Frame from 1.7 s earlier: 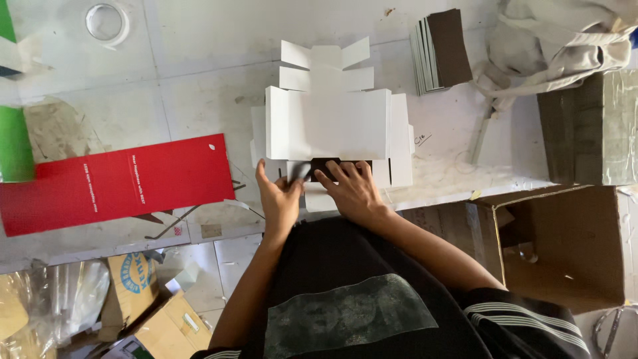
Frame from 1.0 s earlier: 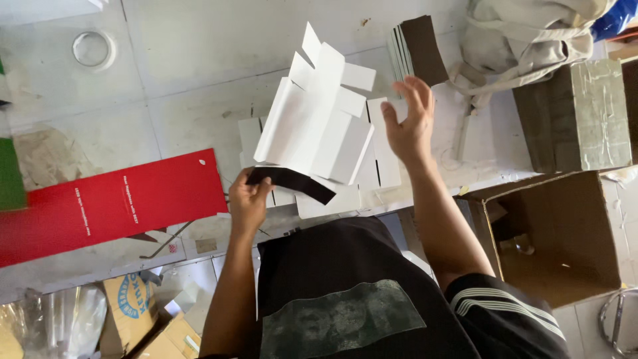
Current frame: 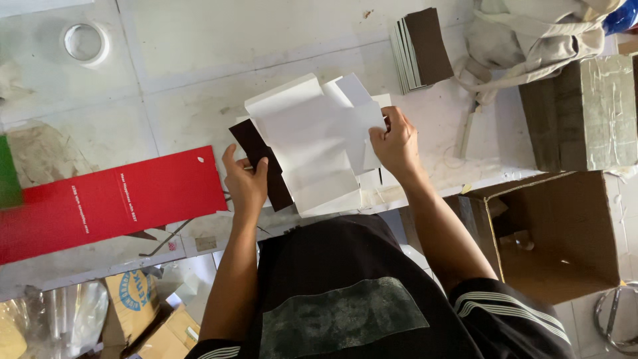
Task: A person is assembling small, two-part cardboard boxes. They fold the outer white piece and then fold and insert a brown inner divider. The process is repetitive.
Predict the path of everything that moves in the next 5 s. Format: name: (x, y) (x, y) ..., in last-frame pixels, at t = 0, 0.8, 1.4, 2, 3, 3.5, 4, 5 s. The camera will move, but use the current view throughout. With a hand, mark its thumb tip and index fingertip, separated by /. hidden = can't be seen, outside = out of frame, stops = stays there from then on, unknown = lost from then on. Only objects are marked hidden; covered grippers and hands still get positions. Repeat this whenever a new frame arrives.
white and dark brown folding cardboard box: (309, 146) (326, 95) (322, 112) (324, 113) (321, 110) (290, 114) (298, 124) (300, 120)
left hand: (263, 164)/(232, 148) (277, 148)/(253, 113) (320, 189)/(321, 175) (318, 169)/(321, 164) (313, 149)/(318, 149) (284, 167)/(259, 153) (319, 175)/(325, 167) (318, 187)/(313, 169)
right hand: (379, 131)/(381, 117) (366, 180)/(360, 153) (350, 186)/(345, 175) (338, 162)/(340, 141) (334, 145)/(328, 137) (331, 160)/(332, 162) (345, 159)/(340, 156) (352, 163)/(348, 151)

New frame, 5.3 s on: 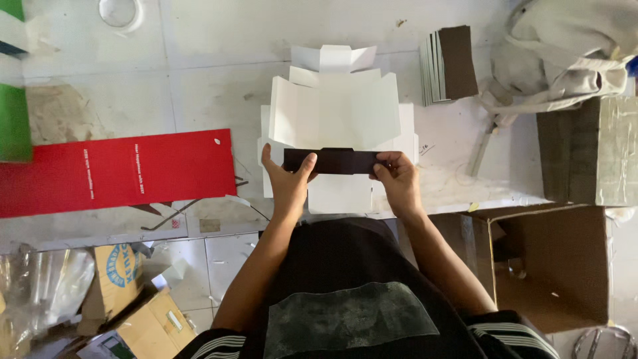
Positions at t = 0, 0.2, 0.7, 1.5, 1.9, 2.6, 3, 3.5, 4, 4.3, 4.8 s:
white and dark brown folding cardboard box: (334, 115) (339, 111) (338, 109) (343, 109) (332, 137) (331, 145) (330, 128) (324, 140) (327, 133) (326, 131) (331, 129)
left hand: (313, 154)/(266, 147) (308, 153)/(263, 136) (321, 180)/(287, 142) (288, 153)/(287, 142) (291, 149)/(261, 130) (280, 193)/(297, 175) (282, 168)/(288, 161) (286, 167)/(290, 155) (318, 177)/(327, 154) (300, 166)/(323, 154) (323, 172)/(326, 175)
right hand: (377, 166)/(380, 157) (357, 175)/(356, 170) (324, 179)/(319, 156) (404, 90)/(447, 45) (394, 125)/(403, 111) (389, 179)/(373, 151) (384, 155)/(376, 145) (368, 157)/(368, 142) (337, 163)/(336, 162) (340, 171)/(338, 171) (340, 171)/(337, 172)

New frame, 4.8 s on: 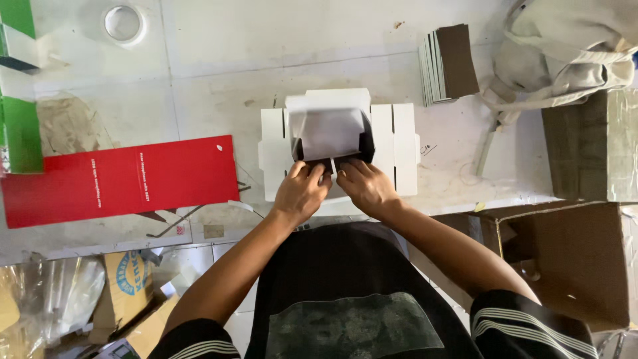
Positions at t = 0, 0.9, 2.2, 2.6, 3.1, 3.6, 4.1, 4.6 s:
white and dark brown folding cardboard box: (332, 133) (338, 152) (333, 143) (331, 145) (330, 146) (326, 113) (327, 126) (332, 131)
left hand: (325, 176)/(328, 179) (304, 180)/(280, 147) (305, 168)/(296, 146) (304, 165)/(296, 146) (307, 175)/(296, 144) (306, 163)/(286, 135) (316, 171)/(328, 161) (324, 165)/(328, 170)
right hand: (342, 174)/(339, 175) (336, 201)/(332, 167) (338, 153)/(325, 143) (317, 181)/(314, 156) (309, 185)/(306, 154) (311, 167)/(308, 157) (331, 180)/(341, 172) (342, 177)/(349, 171)

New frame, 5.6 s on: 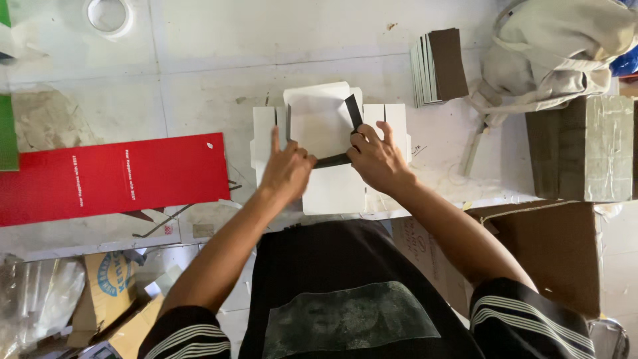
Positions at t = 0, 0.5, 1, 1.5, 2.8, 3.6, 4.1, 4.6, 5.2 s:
white and dark brown folding cardboard box: (322, 128) (336, 125) (344, 122) (345, 122) (355, 131) (339, 150) stops
left hand: (302, 168)/(308, 167) (320, 165)/(322, 167) (322, 161)/(322, 159) (320, 151)/(319, 158) (314, 155)/(319, 142) (323, 161)/(326, 157) (324, 171)/(328, 171) (318, 190)/(327, 183) (295, 175)/(310, 139)
right hand: (356, 163)/(356, 155) (340, 175)/(338, 164) (343, 168)/(342, 161) (344, 172)/(341, 165) (351, 169)/(350, 170) (357, 151)/(352, 150) (346, 161)/(341, 164) (326, 194)/(335, 162) (342, 176)/(344, 178)

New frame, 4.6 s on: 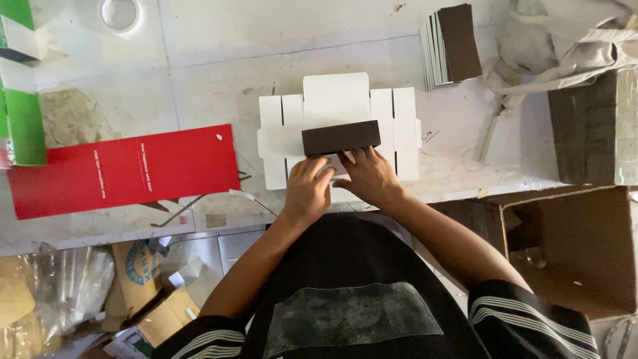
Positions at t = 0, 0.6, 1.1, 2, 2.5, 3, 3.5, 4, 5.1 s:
white and dark brown folding cardboard box: (341, 140) (344, 141) (342, 138) (346, 149) (346, 150) (341, 153) (338, 162) (338, 163) (335, 172)
left hand: (323, 179)/(332, 171) (300, 164)/(312, 128) (316, 161)/(307, 134) (314, 162)/(312, 134) (309, 165)/(312, 138) (316, 166)/(309, 139) (313, 180)/(308, 149) (305, 188)/(308, 151) (313, 193)/(314, 199)
right hand: (331, 183)/(339, 150) (348, 164)/(351, 167) (346, 149)/(345, 152) (349, 177)/(338, 167) (345, 174)/(335, 171) (346, 185)/(342, 182) (312, 194)/(321, 176) (306, 193)/(312, 173) (327, 202)/(335, 195)

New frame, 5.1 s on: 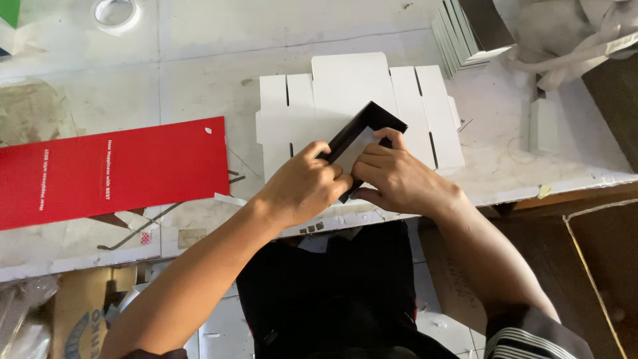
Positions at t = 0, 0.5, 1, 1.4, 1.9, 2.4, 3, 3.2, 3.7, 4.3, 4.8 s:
white and dark brown folding cardboard box: (361, 148) (356, 149) (353, 142) (335, 135) (335, 133) (337, 132) (331, 132) (331, 133) (344, 162) (351, 149) (348, 148)
left hand: (331, 181)/(333, 189) (326, 187)/(338, 192) (327, 177)/(337, 171) (350, 176)/(348, 168) (336, 177)/(338, 172) (336, 178)/(337, 169) (330, 182)/(330, 171) (328, 184)/(338, 155) (336, 200)/(282, 111) (341, 182)/(312, 113) (331, 176)/(302, 108)
right hand: (351, 192)/(363, 180) (350, 192)/(354, 176) (366, 174)/(367, 156) (363, 188)/(368, 163) (360, 174)/(358, 174) (366, 174)/(364, 175) (359, 190)/(355, 179) (335, 197)/(348, 179) (366, 186)/(381, 164) (444, 121)/(446, 69) (499, 43)/(492, 42)

